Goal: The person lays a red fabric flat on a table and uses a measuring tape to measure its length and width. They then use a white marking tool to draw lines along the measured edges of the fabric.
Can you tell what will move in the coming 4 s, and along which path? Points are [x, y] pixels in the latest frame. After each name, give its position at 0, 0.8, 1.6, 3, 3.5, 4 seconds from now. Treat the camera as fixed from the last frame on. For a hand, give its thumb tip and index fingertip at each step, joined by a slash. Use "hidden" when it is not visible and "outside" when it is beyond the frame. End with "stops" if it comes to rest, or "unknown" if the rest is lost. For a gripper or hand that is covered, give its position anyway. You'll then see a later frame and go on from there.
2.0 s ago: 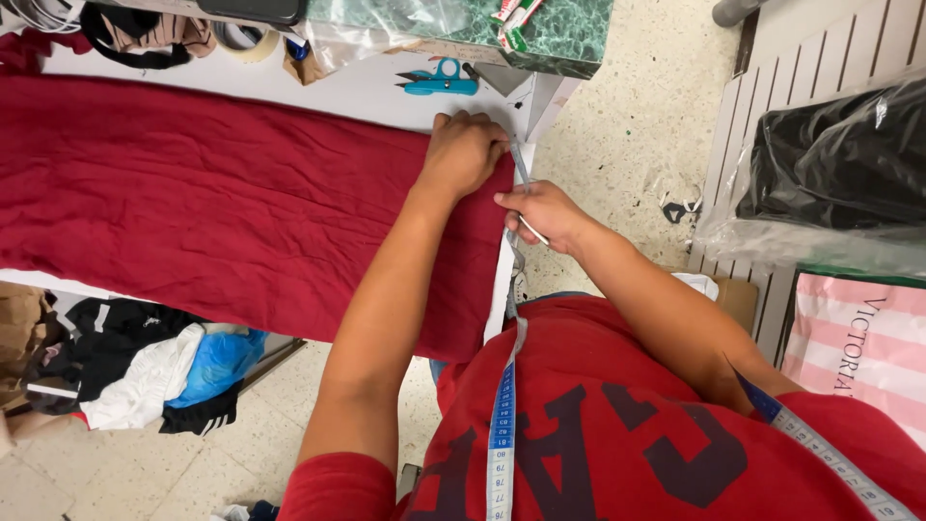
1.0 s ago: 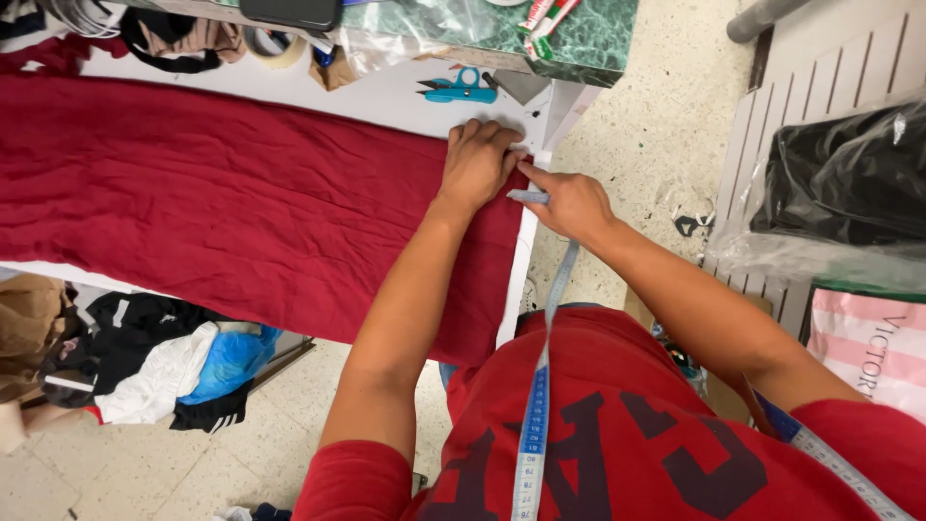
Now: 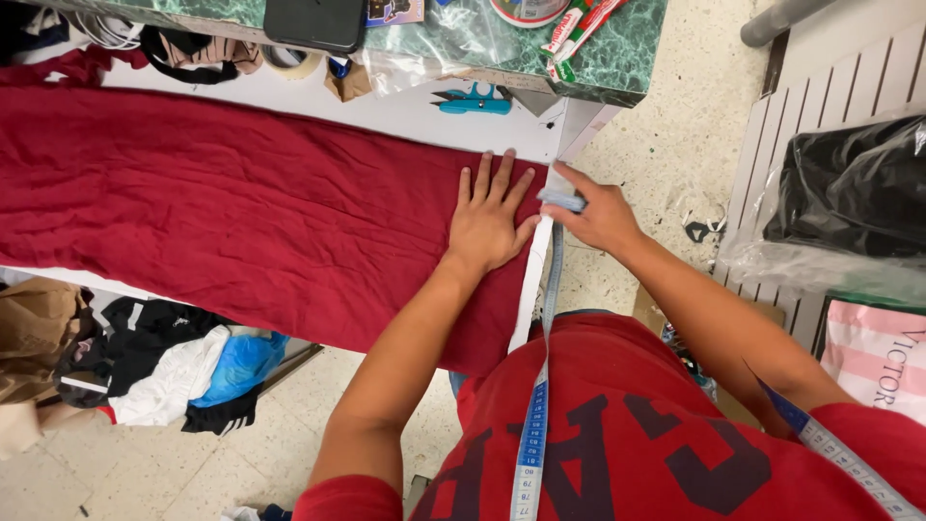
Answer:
red fabric: [246, 205] [257, 229] stops
blue and white measuring tape: [541, 379] [533, 421] [579, 406] [558, 374] [563, 371] [584, 385]
white tailor's chalk: hidden [606, 312] [595, 223] [588, 215] [616, 200] [508, 170]
left hand: [537, 215]/[531, 172] [581, 266]/[575, 239] [555, 236]/[535, 197] [563, 214]/[536, 176] [569, 223]/[540, 177] [569, 226]/[545, 185]
right hand: [545, 213]/[555, 166] [575, 278]/[582, 274] [555, 202]/[566, 199] [565, 178]/[566, 194] [607, 177]/[599, 192] [519, 162]/[503, 168]

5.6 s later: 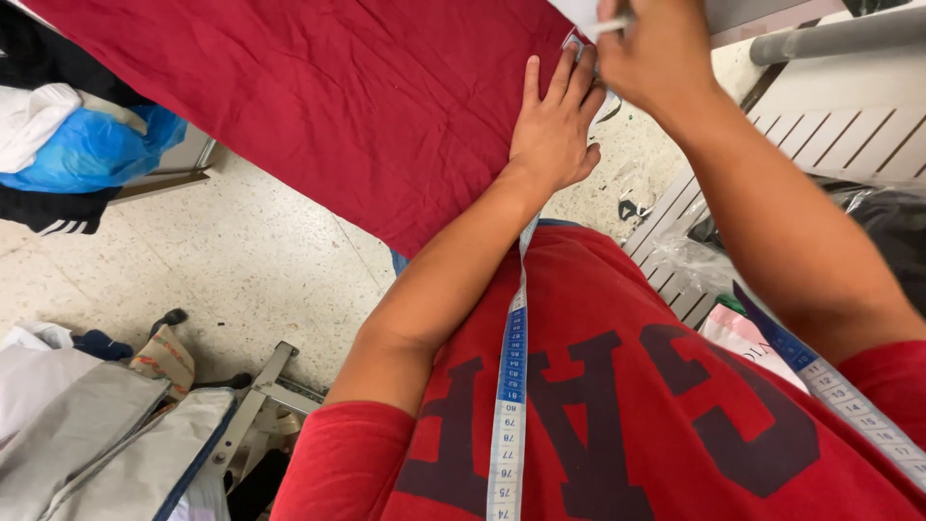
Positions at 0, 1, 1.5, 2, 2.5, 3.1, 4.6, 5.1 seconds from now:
red fabric: [289, 51] [318, 22] [392, 73] [428, 123] [407, 180] [419, 228] stops
blue and white measuring tape: [517, 313] [496, 326] [532, 325] [506, 369] [467, 416] [449, 436] [455, 434] [461, 430]
white tailor's chalk: [611, 25] hidden hidden hidden hidden hidden hidden [541, 301]
left hand: [595, 146]/[600, 78] [402, 185]/[353, 151] [485, 269]/[479, 238] [473, 275]/[485, 261] [479, 270]/[482, 267] [472, 285]/[480, 274] [465, 290]/[484, 271] [464, 287]/[487, 273]
right hand: [620, 32]/[609, 26] [583, 120]/[592, 110] [566, 164]/[587, 174] [512, 252]/[508, 274] [509, 258]/[505, 275] [509, 264]/[504, 277] [498, 282]/[494, 289] [520, 282]/[522, 284]

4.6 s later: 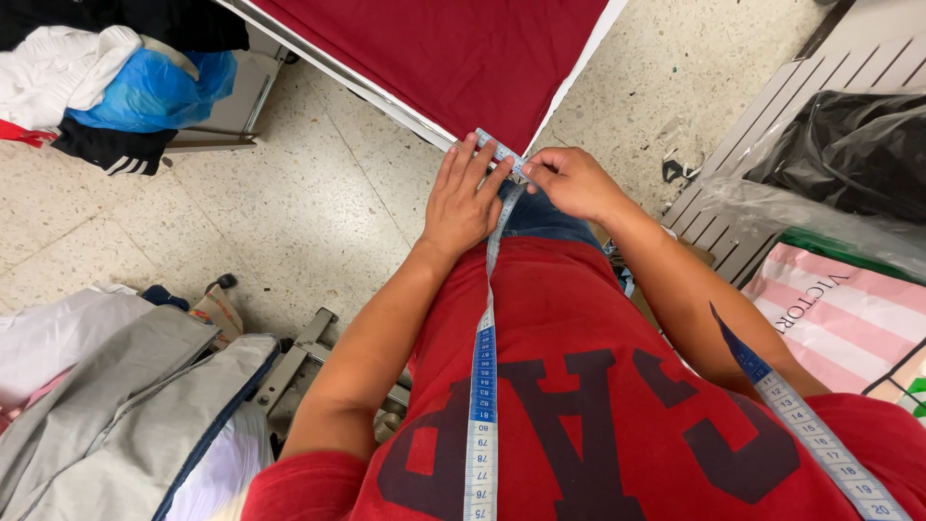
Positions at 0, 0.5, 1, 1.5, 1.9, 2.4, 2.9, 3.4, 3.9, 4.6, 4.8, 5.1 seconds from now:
blue and white measuring tape: [485, 333] [486, 335] [485, 343] [491, 347] [511, 334] [501, 338] [497, 345] [484, 333] [466, 272] [219, 35] [246, 104] [246, 104]
white tailor's chalk: hidden [574, 195] [483, 126] [476, 136] [494, 117] [480, 134] [481, 125] [537, 150] [578, 168] hidden hidden hidden
left hand: [493, 185]/[512, 158] [493, 186]/[515, 160] [496, 191]/[513, 157] [496, 188]/[516, 156] [506, 188]/[522, 161] [493, 182]/[517, 159] [491, 186]/[514, 161] [492, 186]/[513, 159] [511, 176]/[513, 120] [243, 130]/[261, 138] [92, 78]/[112, 78] outside
right hand: [528, 172]/[524, 183] [551, 173]/[553, 180] [491, 121]/[475, 123] [487, 119]/[474, 132] [530, 94]/[489, 108] [494, 112]/[475, 131] [498, 96]/[478, 119] [524, 171]/[534, 161] [580, 188]/[573, 165] outside outside outside

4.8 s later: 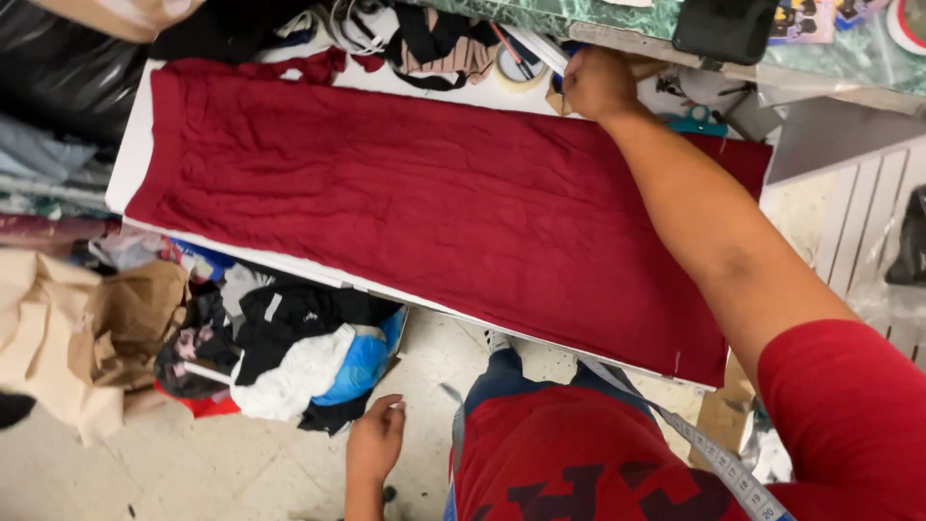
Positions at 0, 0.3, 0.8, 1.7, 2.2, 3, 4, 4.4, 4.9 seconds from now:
white tailor's chalk: hidden hidden hidden hidden hidden [763, 369] [724, 289] [740, 192] [715, 267]
long white ruler: [538, 48] [590, 119] [682, 246] [692, 249] [694, 247] [698, 248] [698, 247] stops
left hand: [399, 408]/[403, 399] [419, 328]/[421, 313] [606, 306]/[614, 277] [690, 226]/[697, 193] [691, 224]/[701, 196] [695, 283]/[714, 193] [692, 287]/[711, 192] stops
right hand: [571, 75]/[565, 82] [536, 84]/[552, 69] [651, 324]/[680, 309] [664, 334]/[680, 317] [666, 334]/[679, 323] [747, 351]/[742, 339] [728, 297]/[740, 281] [743, 199]/[752, 184] [717, 167]/[714, 164]

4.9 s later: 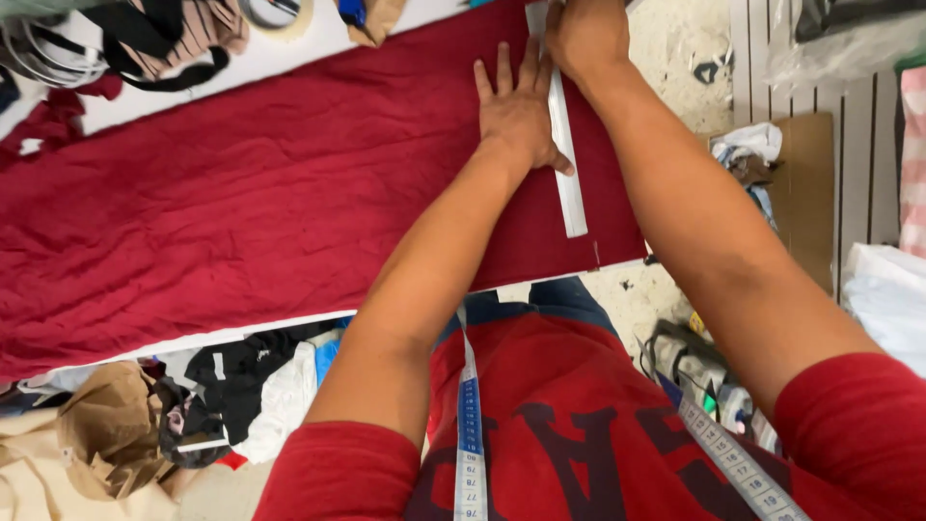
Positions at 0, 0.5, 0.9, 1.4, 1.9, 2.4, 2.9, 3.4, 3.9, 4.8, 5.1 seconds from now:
red fabric: [275, 195] [275, 195] [275, 195] [275, 195] [275, 195] [275, 195] [275, 195] [275, 195] [275, 195] [315, 204] [323, 204]
white tailor's chalk: [589, 140] [596, 226] [627, 196] [615, 196] [593, 197] [605, 299] [609, 232] [572, 106] [627, 323] [654, 275] [604, 297]
long white ruler: [558, 119] [563, 130] [563, 132] [567, 172] [568, 179] [572, 184] [570, 174] [569, 179] [563, 167] [568, 178] [571, 177]
left hand: [569, 175]/[547, 51] [572, 174]/[547, 52] [576, 204]/[555, 85] [580, 241]/[561, 135] [581, 241]/[560, 135] [584, 239]/[562, 134] [577, 242]/[561, 139] [582, 241]/[561, 141] [576, 244]/[560, 137] [578, 249]/[561, 127] [580, 248]/[562, 125]
right hand: [558, 11]/[555, 9] [598, 231]/[596, 212] [634, 196]/[637, 182] [623, 198]/[626, 180] [595, 201]/[601, 180] [607, 308]/[604, 287] [609, 238]/[616, 217] [570, 108]/[574, 85] [628, 325]/[620, 312] [633, 259]/[636, 260] [594, 284]/[593, 268]

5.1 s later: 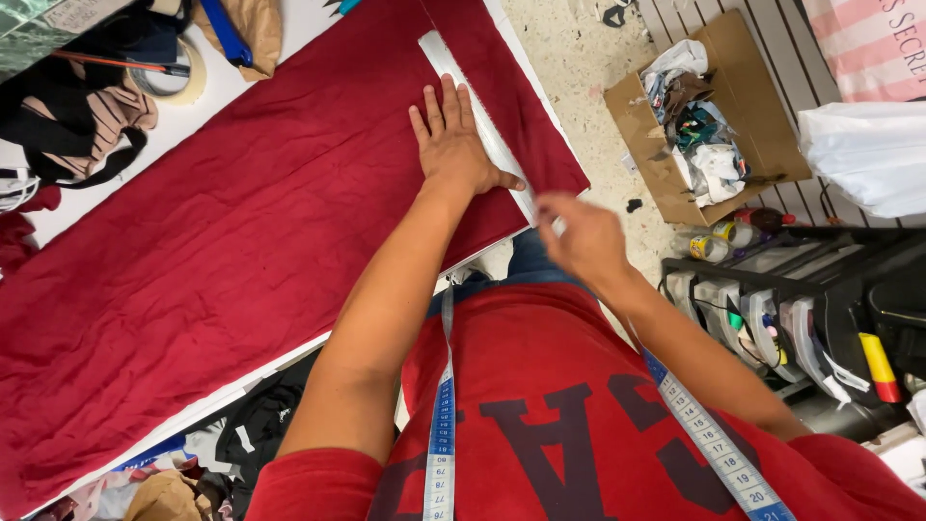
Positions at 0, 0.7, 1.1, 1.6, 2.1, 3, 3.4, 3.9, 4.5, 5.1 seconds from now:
red fabric: [268, 232] [249, 241] [256, 224] [245, 226] [225, 249] [245, 235] [251, 231] stops
white tailor's chalk: [557, 226] hidden hidden hidden hidden hidden hidden hidden [548, 141] [470, 51]
left hand: [521, 191]/[460, 85] [483, 173]/[459, 102] [475, 172]/[454, 93] [489, 171]/[439, 75] [470, 128]/[417, 91] [419, 100]/[384, 47] [522, 157]/[464, 69] [508, 169]/[447, 69] [520, 172]/[453, 65] [517, 173]/[454, 75]
right hand: [543, 218]/[537, 203] [501, 123]/[481, 109] [501, 149]/[474, 120] [494, 152]/[467, 111] [487, 153]/[476, 121] [490, 154]/[464, 114] [498, 151]/[459, 102] [510, 171]/[507, 142] [554, 148]/[535, 125] [470, 56]/[470, 35]

